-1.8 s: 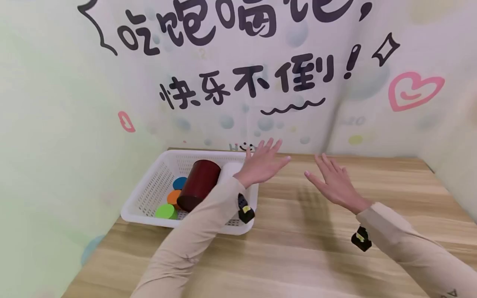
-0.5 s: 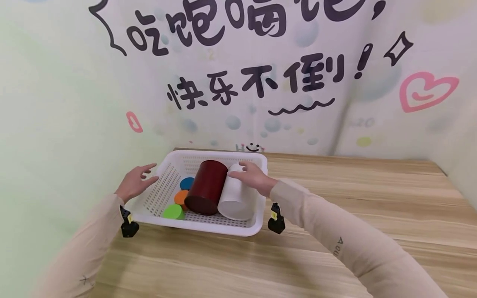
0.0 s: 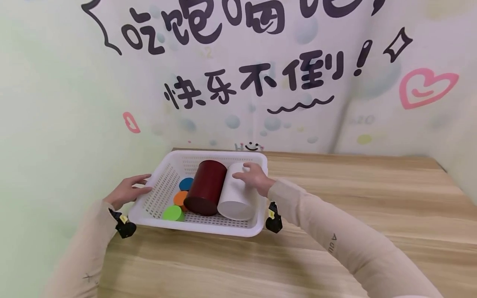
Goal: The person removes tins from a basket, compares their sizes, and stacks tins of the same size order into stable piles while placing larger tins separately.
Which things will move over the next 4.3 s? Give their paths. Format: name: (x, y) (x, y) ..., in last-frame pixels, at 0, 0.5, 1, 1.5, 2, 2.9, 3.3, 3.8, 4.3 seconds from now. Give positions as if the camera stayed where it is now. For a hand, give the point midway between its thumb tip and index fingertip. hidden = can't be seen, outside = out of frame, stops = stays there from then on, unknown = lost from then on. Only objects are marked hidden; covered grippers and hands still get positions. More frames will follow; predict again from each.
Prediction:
large white tin: (238, 191) (233, 190) (229, 190) (228, 189) (228, 189) (250, 173) (306, 165) (352, 170) (356, 168)
right hand: (238, 170) (234, 169) (233, 170) (235, 174) (230, 176) (252, 156) (311, 148) (358, 152) (362, 155)

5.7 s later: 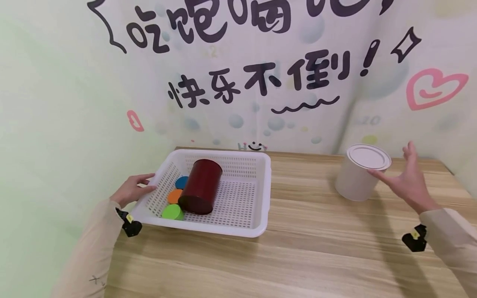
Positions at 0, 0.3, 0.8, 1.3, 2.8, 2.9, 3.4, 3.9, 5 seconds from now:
large dark red tin: (200, 187) (200, 187) (200, 187) (200, 187) (215, 187) (218, 187) (219, 189) (219, 179) (344, 192)
right hand: (389, 155) (353, 161) (263, 166) (215, 159) (212, 169) (213, 171) (218, 176) (217, 164) (353, 173)

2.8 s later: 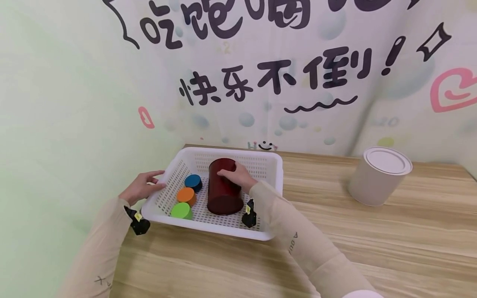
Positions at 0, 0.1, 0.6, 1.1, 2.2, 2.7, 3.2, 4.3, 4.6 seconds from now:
large dark red tin: (224, 187) (228, 187) (229, 189) (230, 178) (364, 197) (398, 221) (408, 225) (412, 211) (406, 207)
right hand: (223, 169) (223, 170) (228, 176) (228, 163) (373, 177) (406, 206) (413, 219) (423, 208) (467, 195)

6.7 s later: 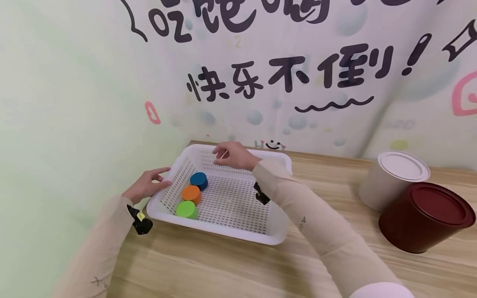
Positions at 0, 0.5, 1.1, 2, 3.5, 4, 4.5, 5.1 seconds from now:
small blue tin: (199, 180) (199, 180) (199, 180) (202, 181) (209, 194) (217, 174) (286, 155) (322, 202)
right hand: (213, 158) (204, 173) (196, 178) (202, 178) (206, 193) (214, 174) (281, 154) (318, 198)

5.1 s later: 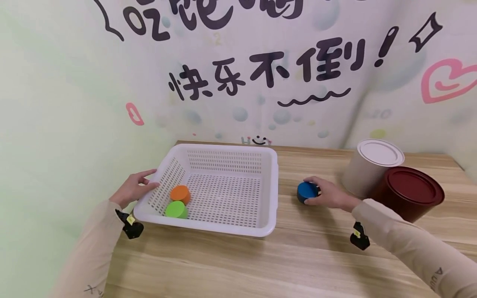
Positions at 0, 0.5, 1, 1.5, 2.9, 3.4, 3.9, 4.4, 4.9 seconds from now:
small orange tin: (180, 195) (180, 195) (180, 195) (180, 195) (180, 195) (179, 194) (184, 196) (188, 197) (194, 197)
right hand: (303, 190) (303, 197) (304, 186) (278, 157) (187, 183) (181, 191) (189, 192) (187, 193) (194, 196)

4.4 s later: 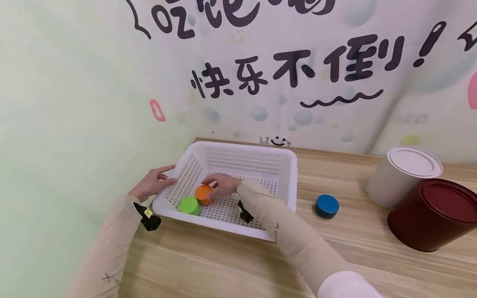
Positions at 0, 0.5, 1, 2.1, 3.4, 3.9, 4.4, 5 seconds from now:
small orange tin: (204, 195) (210, 196) (215, 193) (261, 165) (333, 199) (327, 200) stops
right hand: (204, 191) (210, 194) (210, 190) (254, 163) (324, 194) (329, 179) (253, 167) (196, 189)

